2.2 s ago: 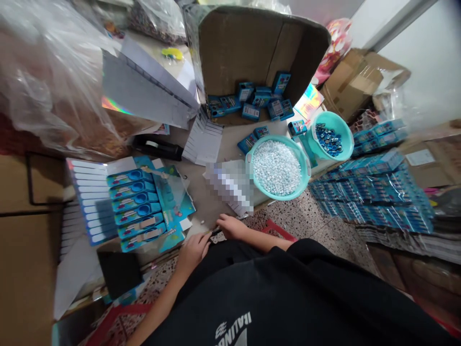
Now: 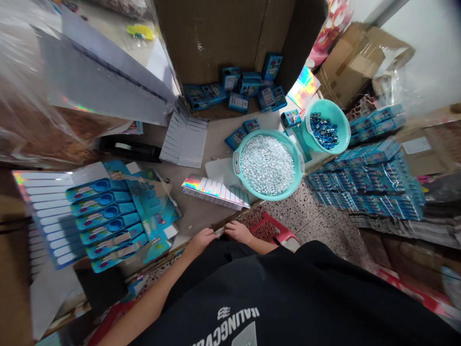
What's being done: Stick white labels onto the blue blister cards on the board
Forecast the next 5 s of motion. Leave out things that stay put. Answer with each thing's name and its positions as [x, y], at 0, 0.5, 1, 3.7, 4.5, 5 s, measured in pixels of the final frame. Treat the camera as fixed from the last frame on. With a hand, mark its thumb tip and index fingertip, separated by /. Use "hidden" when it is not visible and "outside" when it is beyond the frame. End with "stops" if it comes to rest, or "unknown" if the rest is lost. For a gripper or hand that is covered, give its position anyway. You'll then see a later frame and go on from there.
crumpled shiny tape strip: [220, 231] [223, 232] [233, 226] [240, 215] [167, 222] [127, 300]
left hand: [215, 238]/[220, 239] [223, 241]/[226, 240] [241, 239]/[238, 239] [260, 223]/[259, 212] [149, 277]/[150, 252] outside
right hand: [223, 234]/[222, 235] [227, 232]/[230, 239] [232, 231]/[238, 242] [260, 250]/[263, 226] [171, 241]/[172, 244] [107, 340]/outside

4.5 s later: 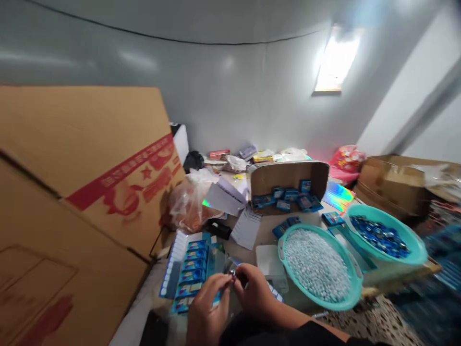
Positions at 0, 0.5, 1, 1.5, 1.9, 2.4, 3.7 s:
crumpled shiny tape strip: [232, 275] outside [139, 299] [124, 333] stops
left hand: [228, 286]/[230, 274] outside [128, 307]/[129, 313] [159, 325]/[163, 313] outside/[228, 341] outside/[239, 341] outside
right hand: [235, 282]/[236, 285] outside unknown

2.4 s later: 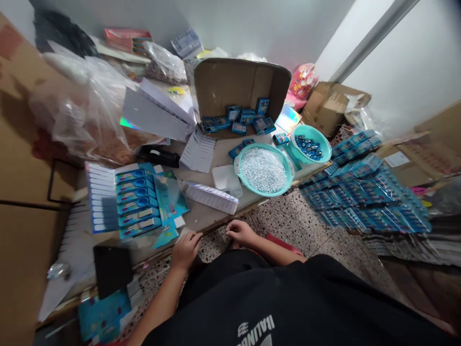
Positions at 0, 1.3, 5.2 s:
folded white label sheet with holographic edge: [210, 197] [210, 197] [201, 206]
left hand: [200, 239]/[202, 235] [191, 244]/[190, 244] [139, 213]/[105, 210]
right hand: [225, 234]/[226, 233] [208, 239]/[209, 238] [209, 218]/[204, 203]

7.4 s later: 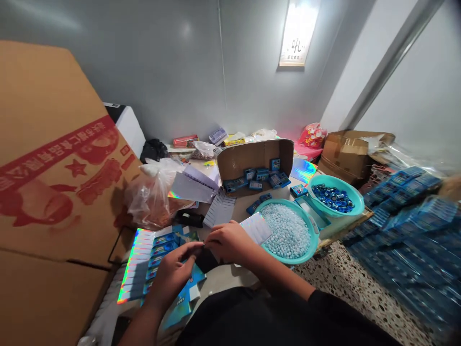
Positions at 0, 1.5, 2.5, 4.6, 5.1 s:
folded white label sheet with holographic edge: [234, 240] [219, 258] [235, 248] [235, 248] [239, 246]
small white label: hidden [187, 258] [147, 268] hidden hidden
left hand: [200, 250]/[202, 246] [185, 277]/[191, 265] [140, 265]/[152, 271] unknown
right hand: [208, 245]/[204, 248] [194, 256]/[189, 262] [147, 288]/[153, 264] [174, 275]/[175, 267] [229, 239]/[225, 238]

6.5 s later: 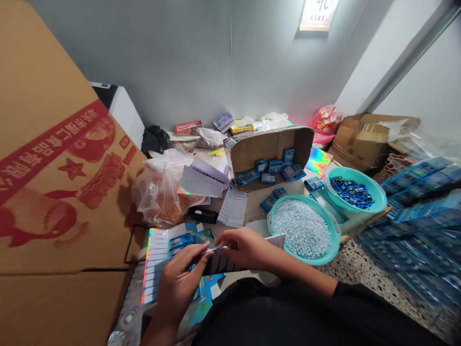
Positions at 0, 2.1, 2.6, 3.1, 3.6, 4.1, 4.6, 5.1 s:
folded white label sheet with holographic edge: [234, 258] hidden hidden [258, 250] stops
small white label: [215, 249] hidden hidden hidden [188, 284] [178, 280] [185, 272] [183, 270]

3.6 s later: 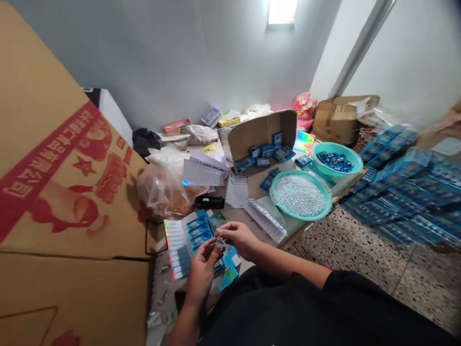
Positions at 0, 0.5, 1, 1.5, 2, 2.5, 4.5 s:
folded white label sheet with holographic edge: [265, 220] [265, 220] [265, 220] [265, 220] [268, 218] [241, 226] [245, 222]
small white label: [218, 240] [207, 244] [208, 244] [205, 245] hidden hidden hidden
left hand: [219, 245]/[217, 239] [204, 248]/[204, 247] [203, 245]/[199, 246] [201, 246]/[195, 248] [194, 268]/[193, 264] [238, 236]/[221, 230] unknown
right hand: [216, 232]/[219, 233] [211, 235]/[216, 235] [212, 236]/[217, 238] [212, 239]/[216, 243] [246, 217]/[245, 209] unknown

